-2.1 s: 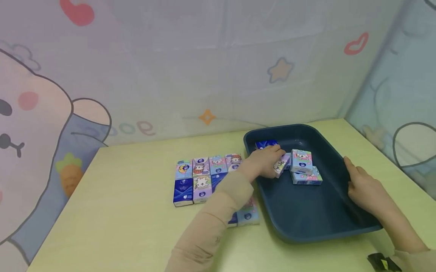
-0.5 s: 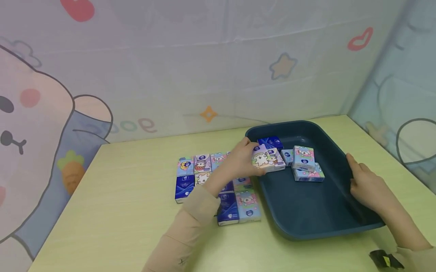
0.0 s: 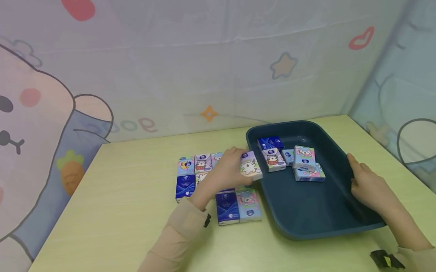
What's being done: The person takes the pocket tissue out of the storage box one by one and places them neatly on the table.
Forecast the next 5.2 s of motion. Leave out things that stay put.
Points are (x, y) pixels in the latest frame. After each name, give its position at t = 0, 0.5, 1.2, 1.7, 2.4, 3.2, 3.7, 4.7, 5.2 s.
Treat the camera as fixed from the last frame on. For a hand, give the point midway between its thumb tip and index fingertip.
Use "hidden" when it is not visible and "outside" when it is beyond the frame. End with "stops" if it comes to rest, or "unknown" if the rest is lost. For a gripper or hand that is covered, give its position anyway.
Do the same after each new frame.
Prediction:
lilac tissue pack with white cartoon animal: (250, 166) (243, 171) (231, 182) (217, 192) (206, 204) (209, 211) stops
left hand: (247, 163) (241, 167) (231, 177) (217, 189) (205, 198) (207, 203) (206, 203) (207, 204) (214, 201)

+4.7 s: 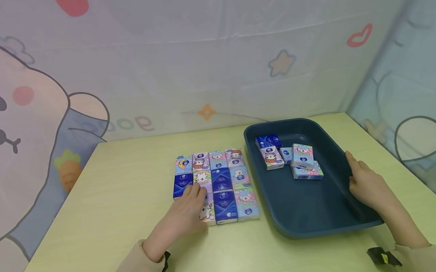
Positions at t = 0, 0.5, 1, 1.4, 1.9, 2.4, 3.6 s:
left hand: (206, 204) (212, 200) (232, 189) (247, 180) (264, 164) (274, 151) unknown

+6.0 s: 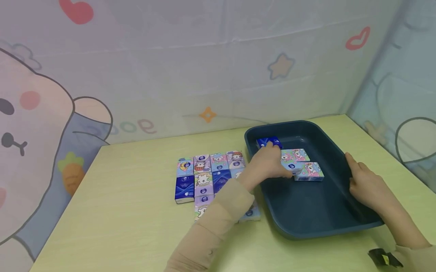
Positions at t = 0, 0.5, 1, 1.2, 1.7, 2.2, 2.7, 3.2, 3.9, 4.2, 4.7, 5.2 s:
light blue and pink cartoon tissue pack: (289, 161) (283, 164) (275, 167) (273, 169) (263, 173) (250, 182) (230, 188) (217, 195) (191, 204) (186, 206) (185, 210) (186, 211)
left hand: (279, 163) (273, 163) (267, 164) (265, 165) (258, 171) (245, 178) (227, 184) (213, 192) (191, 201) (186, 202) (184, 207) (184, 207)

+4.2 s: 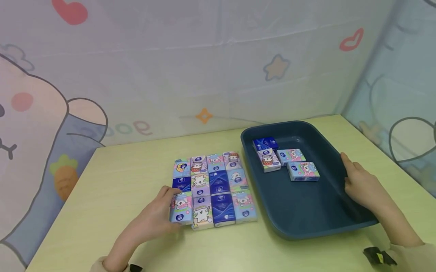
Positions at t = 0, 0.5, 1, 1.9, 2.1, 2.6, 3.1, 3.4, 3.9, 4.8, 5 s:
left hand: (183, 203) (181, 208) (180, 209) (181, 210) (184, 207) (198, 204) (211, 201) (223, 195) (247, 187) (276, 172) (281, 166)

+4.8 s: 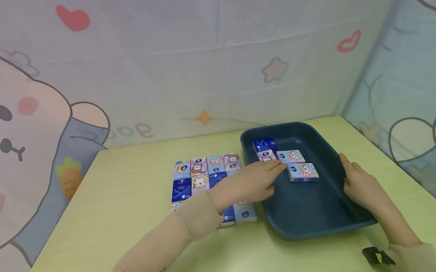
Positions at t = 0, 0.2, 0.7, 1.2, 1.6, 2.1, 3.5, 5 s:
light blue and pink cartoon tissue pack: (302, 172) (302, 172) (302, 172) (302, 172) (302, 172) (304, 174) (297, 185) (278, 199)
left hand: (275, 172) (280, 167) (288, 165) (295, 167) (299, 169) (300, 173) (293, 182) (274, 192)

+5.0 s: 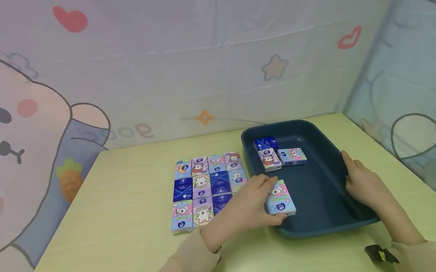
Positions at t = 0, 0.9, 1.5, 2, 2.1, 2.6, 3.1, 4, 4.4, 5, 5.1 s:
light blue and pink cartoon tissue pack: (280, 198) (269, 212) (261, 225) (258, 237) stops
left hand: (276, 191) (265, 205) (258, 219) (252, 229) (253, 230) (253, 233) (253, 232) (252, 232) (255, 232) (254, 222) (253, 217)

